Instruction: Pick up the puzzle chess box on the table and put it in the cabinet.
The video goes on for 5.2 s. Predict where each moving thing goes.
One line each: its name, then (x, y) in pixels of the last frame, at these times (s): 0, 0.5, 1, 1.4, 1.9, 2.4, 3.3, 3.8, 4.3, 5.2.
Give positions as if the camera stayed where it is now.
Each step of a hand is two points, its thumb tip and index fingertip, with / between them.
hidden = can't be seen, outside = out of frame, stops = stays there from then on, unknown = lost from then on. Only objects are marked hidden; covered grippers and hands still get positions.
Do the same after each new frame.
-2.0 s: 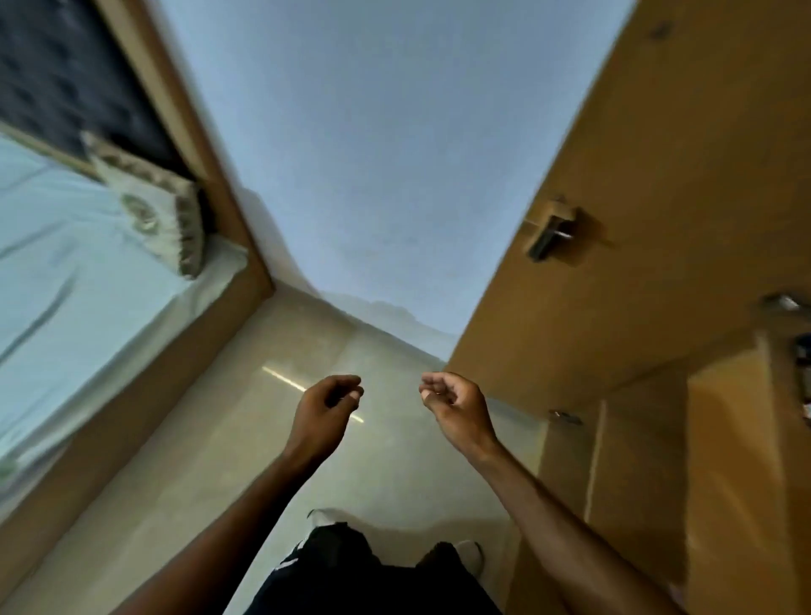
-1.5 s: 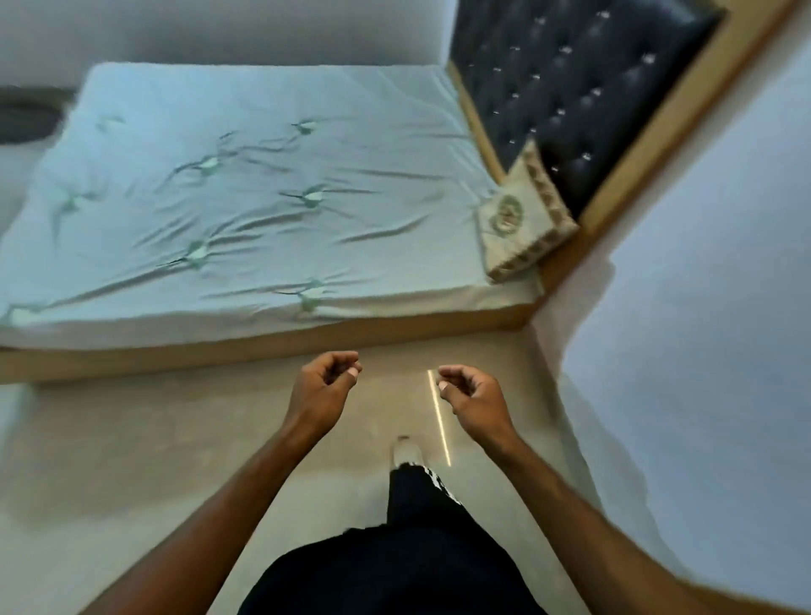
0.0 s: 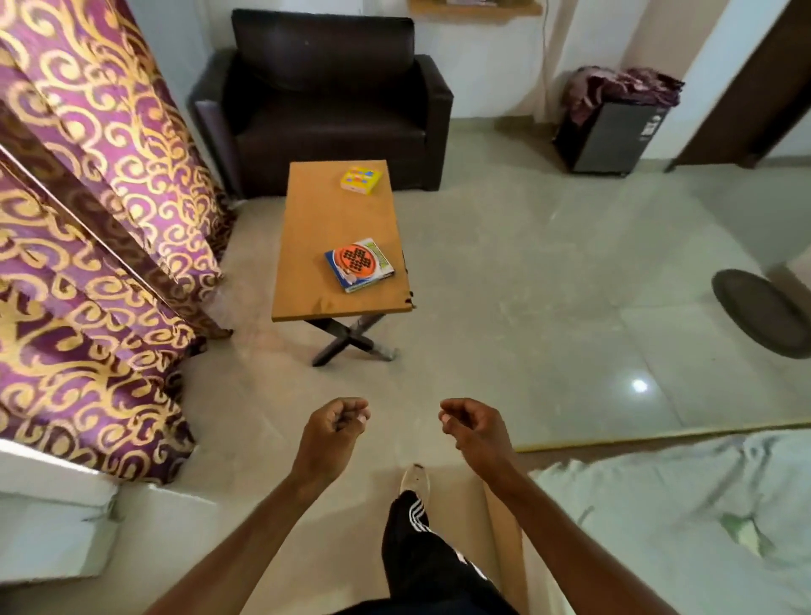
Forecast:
Brainvita puzzle box: (359, 264) (359, 264) (358, 253) (365, 267) (362, 254) (339, 262) outside hidden hidden hidden
left hand: (360, 421)/(368, 408) (343, 262)/(345, 260) (345, 242)/(345, 244) (350, 253)/(339, 256) (349, 248)/(342, 249) (331, 267)/(306, 264) outside unknown
right hand: (445, 417)/(440, 408) (389, 255)/(388, 255) (365, 257)/(364, 257) (377, 259)/(380, 255) (379, 244)/(378, 237) (367, 239)/(359, 229) outside unknown

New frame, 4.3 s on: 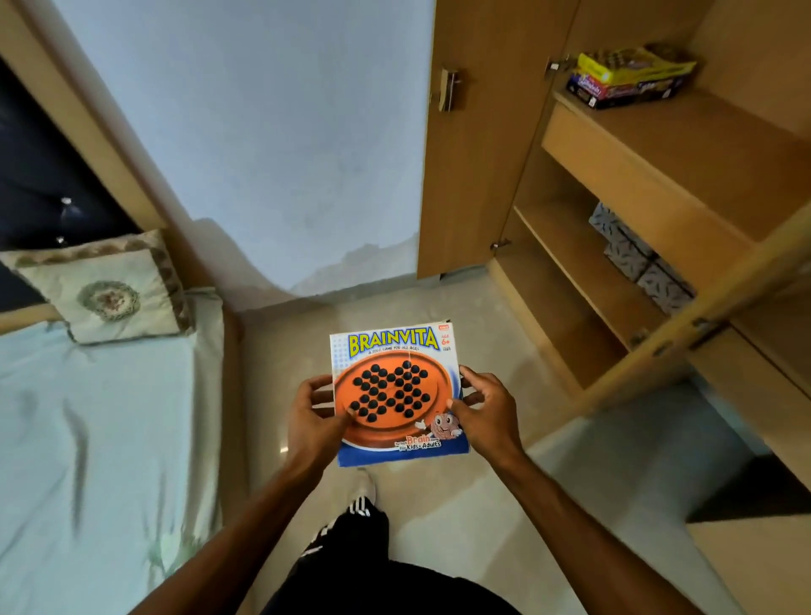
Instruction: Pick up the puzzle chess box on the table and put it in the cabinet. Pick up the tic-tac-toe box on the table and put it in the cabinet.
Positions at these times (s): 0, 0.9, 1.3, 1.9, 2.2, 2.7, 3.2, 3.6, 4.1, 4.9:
Brainvita puzzle box: (398, 393) (533, 137) (602, 85) (663, 22) (668, 13) (675, 8) (666, 14) hidden hidden hidden
left hand: (351, 412)/(335, 381) (496, 161)/(498, 141) (568, 106)/(571, 90) (643, 53)/(644, 44) (631, 51)/(631, 43) (628, 41)/(627, 40) (531, 115)/(529, 113) (415, 166)/(410, 162) (261, 299)/(252, 293) outside
right hand: (445, 397)/(462, 367) (556, 176)/(569, 167) (620, 118)/(632, 110) (675, 59)/(681, 52) (655, 62)/(656, 56) (644, 66)/(648, 55) (563, 111)/(556, 109) (448, 144)/(440, 145) (271, 254)/(259, 256) outside

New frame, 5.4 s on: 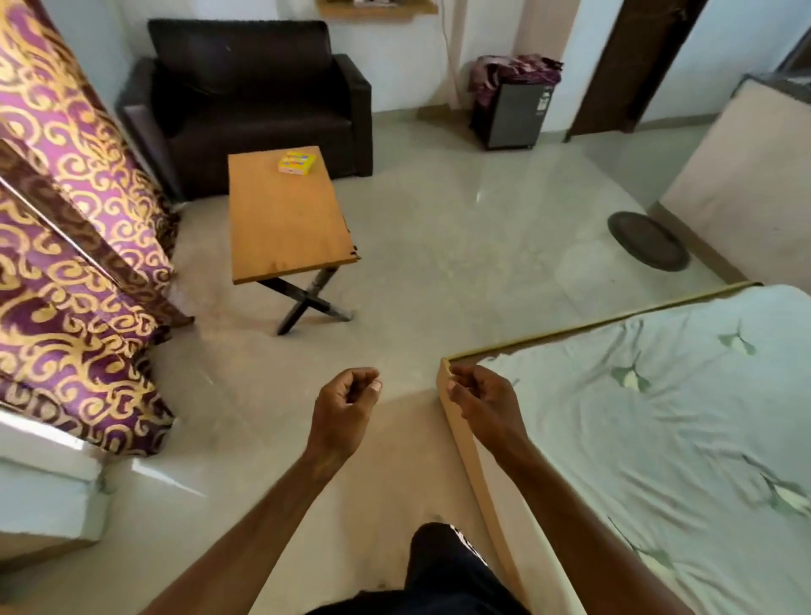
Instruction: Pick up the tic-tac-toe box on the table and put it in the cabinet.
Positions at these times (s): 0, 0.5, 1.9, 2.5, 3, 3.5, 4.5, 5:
yellow tic-tac-toe box: (297, 162) (297, 162) (297, 162) (291, 155) (277, 148) (303, 184) (320, 443) outside
left hand: (376, 386)/(380, 374) (326, 219)/(328, 214) (280, 141)/(278, 146) (285, 144)/(283, 147) (280, 142)/(274, 151) (324, 175)/(311, 186) (356, 416)/(349, 444) outside
right hand: (450, 383)/(450, 366) (377, 211)/(376, 208) (301, 140)/(298, 143) (298, 149)/(293, 149) (294, 133)/(279, 131) (318, 167)/(301, 165) (305, 395)/(293, 438) outside

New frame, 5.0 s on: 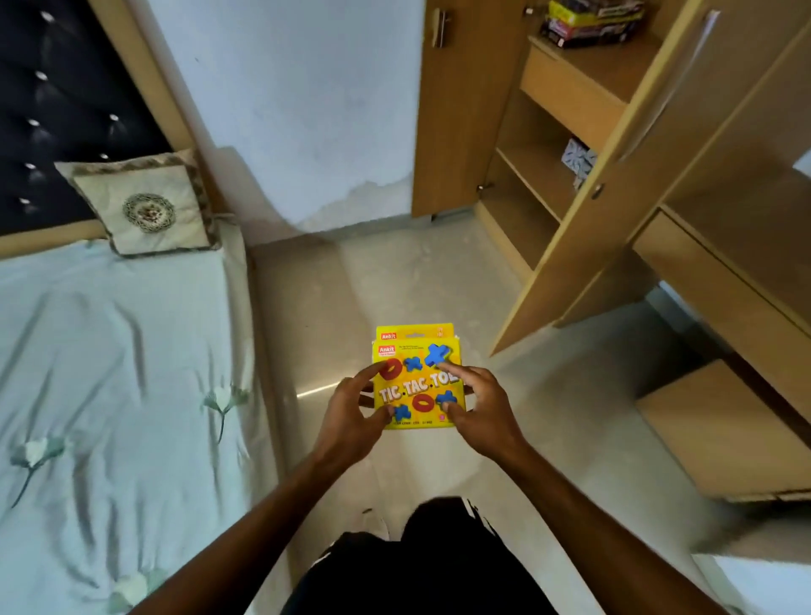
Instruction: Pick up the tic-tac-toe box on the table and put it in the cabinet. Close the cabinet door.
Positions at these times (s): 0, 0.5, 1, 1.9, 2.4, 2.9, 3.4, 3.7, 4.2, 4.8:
yellow tic-tac-toe box: (417, 377) (397, 208) (426, 119) (578, 31) outside outside stops
left hand: (390, 407)/(387, 365) (380, 224)/(376, 198) (408, 126)/(410, 105) (563, 25)/(568, 10) outside outside outside (567, 9)/(570, 6) (530, 35)/(535, 34) (483, 61)/(492, 56)
right hand: (446, 409)/(438, 366) (417, 226)/(412, 201) (438, 130)/(439, 112) (584, 40)/(592, 22) outside outside outside (591, 17)/(594, 8) (551, 48)/(556, 40) (508, 72)/(517, 66)

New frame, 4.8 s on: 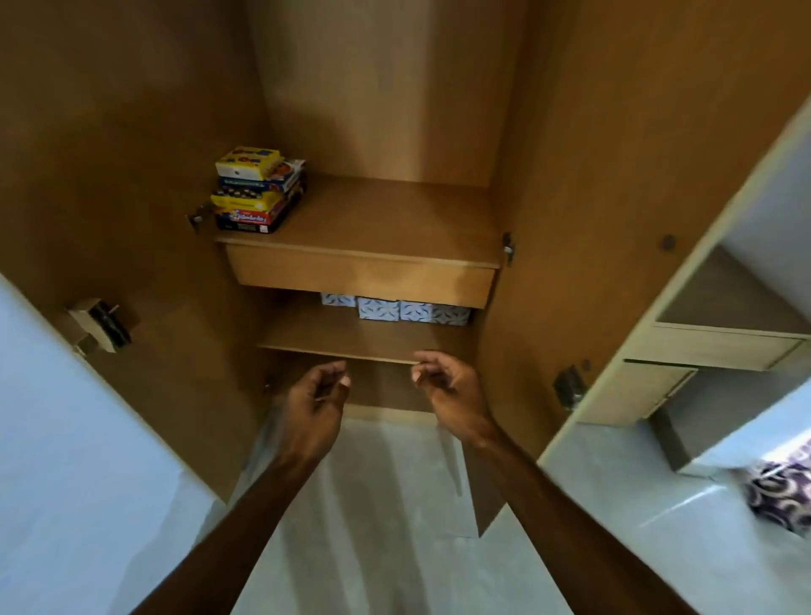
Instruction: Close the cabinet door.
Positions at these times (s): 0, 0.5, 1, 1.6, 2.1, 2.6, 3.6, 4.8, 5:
wooden cabinet door with keyhole: (621, 241) (621, 241) (625, 211) (473, 147) (451, 109) (455, 101) (405, 170) stops
wooden cabinet door with inner latch: (114, 235) (114, 235) (114, 235) (114, 235) (114, 235) (114, 235) (114, 235) (70, 125) (148, 119)
left hand: (344, 380)/(345, 362) (628, 376)/(631, 341) (644, 358)/(639, 304) (377, 267)/(381, 224) (337, 201)/(343, 173) (345, 180)/(351, 156) (211, 305)/(205, 287) (150, 224)/(152, 213) (224, 213)/(231, 211)
right hand: (412, 375)/(409, 357) (685, 373)/(672, 352) (647, 332)/(626, 306) (409, 262)/(405, 252) (357, 200)/(360, 198) (359, 179)/(361, 179) (260, 283)/(258, 277) (167, 245)/(183, 218) (242, 227)/(264, 207)

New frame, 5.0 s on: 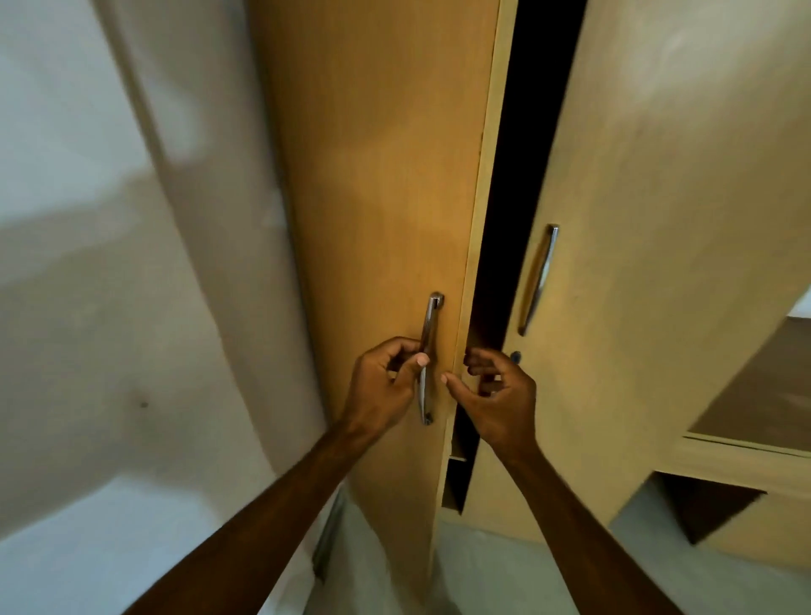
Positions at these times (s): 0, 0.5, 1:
wooden cabinet door with inner latch: (387, 266) (405, 221) (398, 223)
left hand: (423, 357)/(429, 353) (499, 287)/(501, 285) (504, 270)/(506, 268)
right hand: (444, 375)/(468, 346) (515, 290)/(576, 251) (512, 274)/(584, 234)

